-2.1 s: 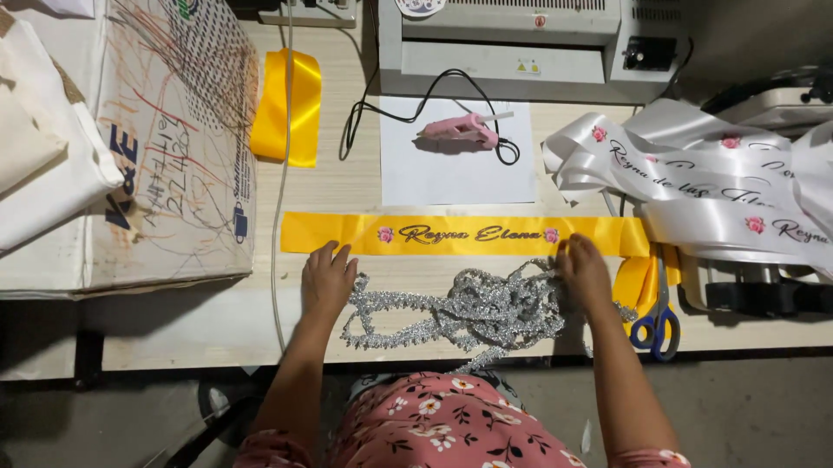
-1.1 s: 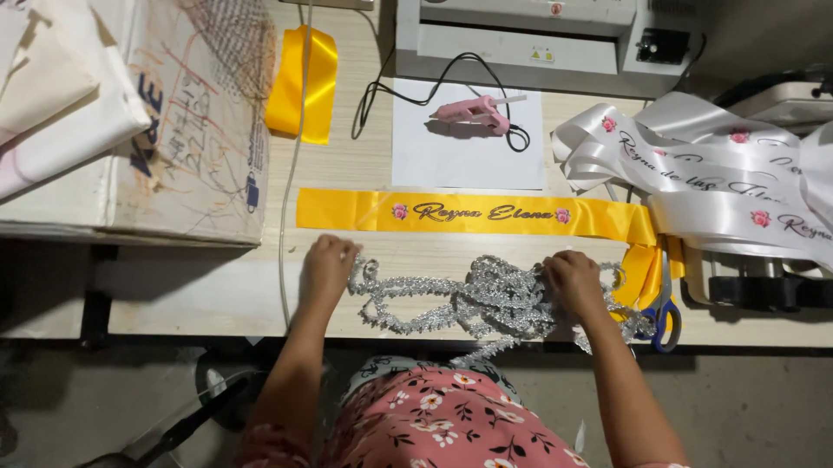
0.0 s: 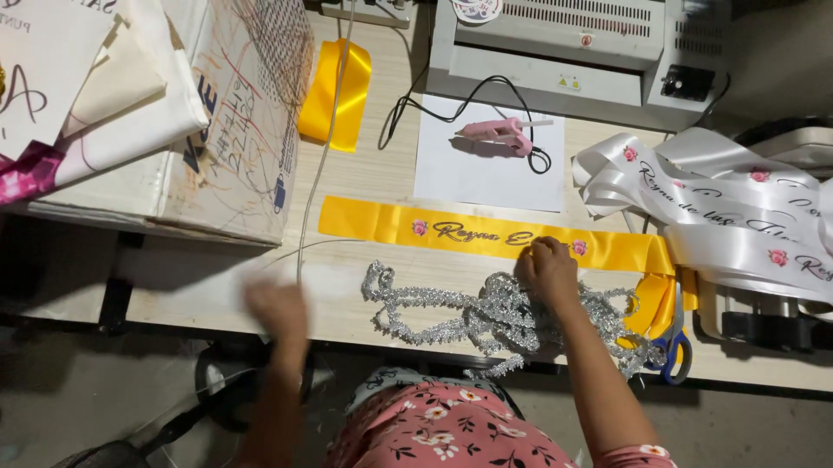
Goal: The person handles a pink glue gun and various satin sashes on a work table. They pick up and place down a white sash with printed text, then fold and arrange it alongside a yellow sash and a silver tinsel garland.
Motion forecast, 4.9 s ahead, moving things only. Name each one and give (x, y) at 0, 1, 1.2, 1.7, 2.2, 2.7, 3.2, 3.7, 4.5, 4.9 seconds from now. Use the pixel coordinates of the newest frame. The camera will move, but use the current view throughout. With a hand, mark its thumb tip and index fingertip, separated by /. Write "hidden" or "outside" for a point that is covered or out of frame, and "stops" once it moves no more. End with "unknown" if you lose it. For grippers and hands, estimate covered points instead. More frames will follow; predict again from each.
yellow "Reyna Elena" sash: (500, 237) (517, 224) (517, 224) (518, 208) stops
plain yellow satin ribbon: (336, 94) (336, 94) (336, 94) (336, 94) (336, 94) (336, 94) (337, 89) (347, 67) (286, 92) (594, 14)
left hand: (289, 285)/(283, 288) (389, 235)/(385, 219) (434, 226)/(432, 205) (454, 213)/(453, 194) (455, 209)/(454, 191) (453, 200)/(450, 183) (358, 161)/(355, 144) (379, 108)/(373, 85) (420, 98)/(417, 51) (583, 58)/(589, 14)
right hand: (527, 257)/(532, 245) (538, 222)/(544, 204) (523, 171)/(542, 142) (499, 161)/(498, 144) (497, 160)/(500, 148) (498, 158)/(501, 141) (515, 165)/(520, 128) (544, 133)/(574, 103) (359, 105)/(316, 110) (669, 212)/(645, 199)

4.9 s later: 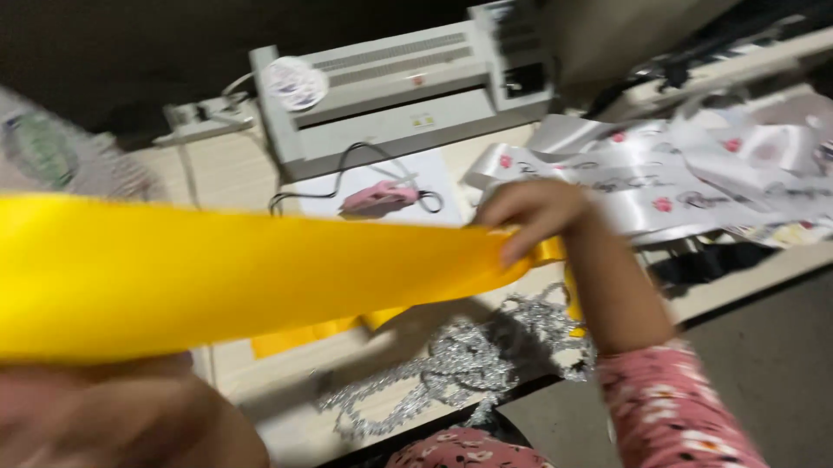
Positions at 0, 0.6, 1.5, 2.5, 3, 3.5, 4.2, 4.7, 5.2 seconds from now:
plain yellow satin ribbon: (247, 276) (704, 142) (605, 124) stops
bunch of white printed sashes: (703, 204) (703, 204) (730, 229) (672, 216) (653, 204) (625, 197) (505, 213) (429, 271) (398, 296)
left hand: (310, 246)/(293, 204) (582, 205)/(590, 175) (627, 258)/(643, 205) (603, 204)/(588, 189) (541, 197)/(546, 182) (521, 170)/(520, 161) (310, 239)/(307, 230) (218, 339)/(218, 338) (220, 367)/(211, 356)
right hand: (514, 264)/(492, 254) outside (681, 272)/(676, 212) (676, 226)/(669, 194) (603, 228)/(628, 172) (649, 208)/(650, 197) (664, 192)/(660, 188) (590, 213)/(594, 212) (532, 244)/(536, 246)

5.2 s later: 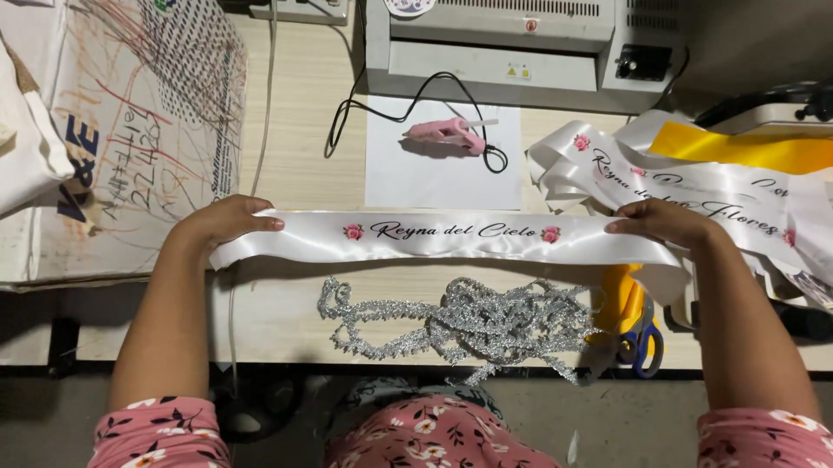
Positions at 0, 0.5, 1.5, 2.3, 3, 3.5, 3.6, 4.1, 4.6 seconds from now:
bunch of white printed sashes: (453, 234) (439, 240) (440, 223) (438, 222) (430, 220) (438, 226) (440, 226) (442, 228) (449, 237)
left hand: (282, 229)/(274, 219) (268, 246)/(259, 236) (265, 238)/(266, 230) (292, 228)/(287, 209) (292, 212)/(293, 209) (301, 220)/(302, 214) (301, 222)/(302, 217) (298, 224)/(300, 219) (302, 237)/(303, 235)
right hand: (607, 232)/(608, 237) (612, 243)/(609, 235) (595, 236)/(599, 232) (609, 206)/(610, 200) (484, 211)/(483, 191) (516, 213)/(516, 198) (526, 214)/(526, 198) (561, 217)/(557, 206) (573, 222)/(573, 220)

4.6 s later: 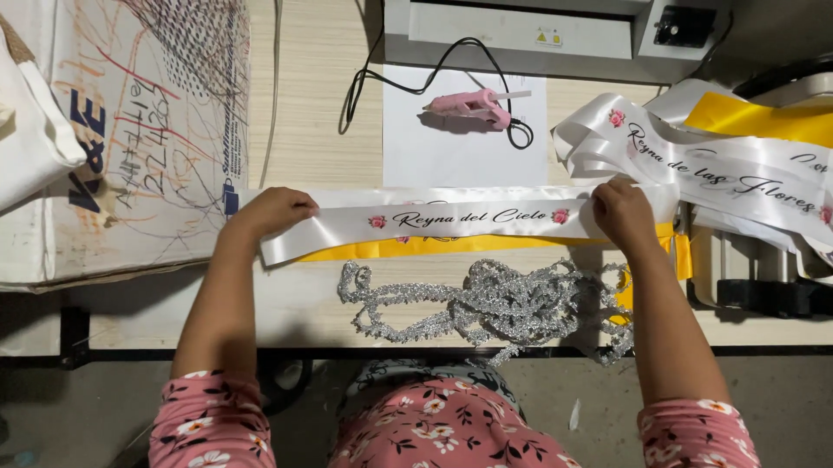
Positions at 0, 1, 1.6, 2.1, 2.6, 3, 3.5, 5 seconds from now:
left hand: (314, 215)/(314, 212) (308, 221)/(310, 219) (311, 226)/(319, 225) (317, 238)/(322, 230) (332, 229)/(319, 220) (327, 229)/(319, 220) (322, 223)/(325, 210) (323, 241)/(327, 237)
right hand: (597, 199)/(598, 196) (590, 222)/(591, 212) (605, 231)/(606, 222) (601, 235)/(597, 223) (588, 225)/(589, 209) (587, 223)/(588, 209) (588, 221)/(584, 206) (603, 247)/(595, 235)

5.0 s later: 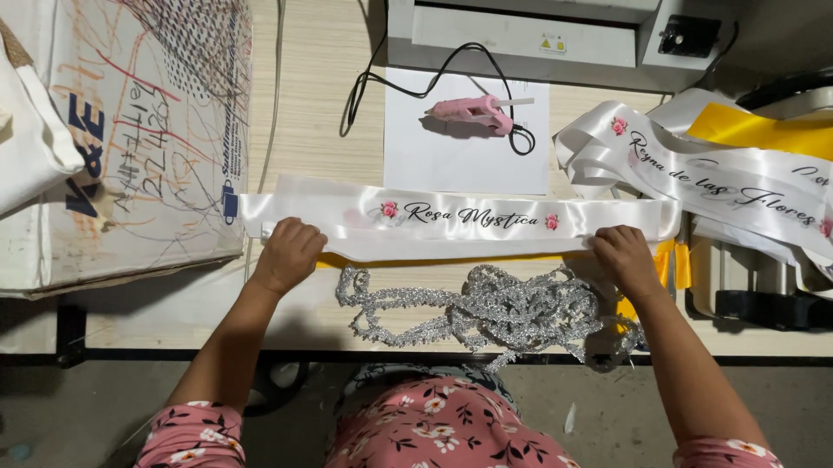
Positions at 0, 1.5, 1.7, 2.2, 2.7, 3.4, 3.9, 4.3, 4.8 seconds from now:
bunch of white printed sashes: (470, 222) (469, 219) (469, 219) (468, 221) (455, 220) stops
left hand: (317, 240)/(322, 237) (327, 225)/(325, 212) (329, 228)/(325, 215) (326, 227)/(328, 216) (336, 243)/(354, 228) (298, 223)/(307, 213) (298, 249)/(311, 236) (305, 249)/(314, 251) (308, 252)/(323, 247)
right hand: (598, 253)/(590, 240) (597, 246)/(586, 233) (595, 250)/(585, 235) (577, 236)/(579, 218) (483, 245)/(481, 183) (509, 225)/(504, 218) (564, 245)/(558, 228) (578, 256)/(571, 245) (570, 261)/(561, 243)

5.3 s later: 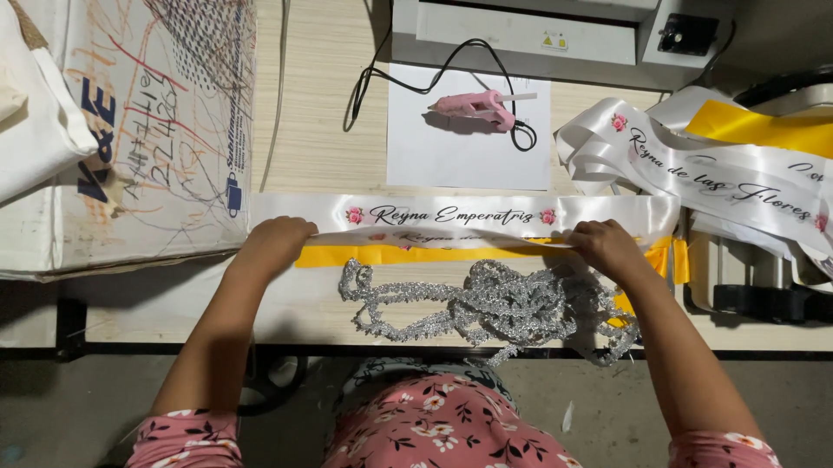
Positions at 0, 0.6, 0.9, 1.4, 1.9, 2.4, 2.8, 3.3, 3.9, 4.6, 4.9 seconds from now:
bunch of white printed sashes: (454, 221) (453, 218) (454, 219) (459, 222) (462, 222) (461, 224) (463, 223) (467, 227) (504, 227) (490, 185) (494, 191)
left hand: (297, 243)/(310, 239) (292, 244)/(307, 243) (299, 234)/(316, 228) (306, 230)/(316, 223) (304, 229)/(316, 222) (308, 226)/(315, 219) (310, 231)/(320, 214) (311, 241)/(319, 231) (403, 257)/(417, 251) (336, 192)/(346, 172) (334, 197)/(339, 180)
right hand: (576, 250)/(571, 242) (573, 251)/(567, 242) (574, 245)/(568, 238) (566, 237)/(563, 227) (563, 234)/(560, 220) (563, 234)/(555, 219) (556, 230)/(556, 215) (563, 249)/(555, 221) (424, 261)/(414, 197) (612, 178)/(600, 181) (633, 198)/(629, 185)

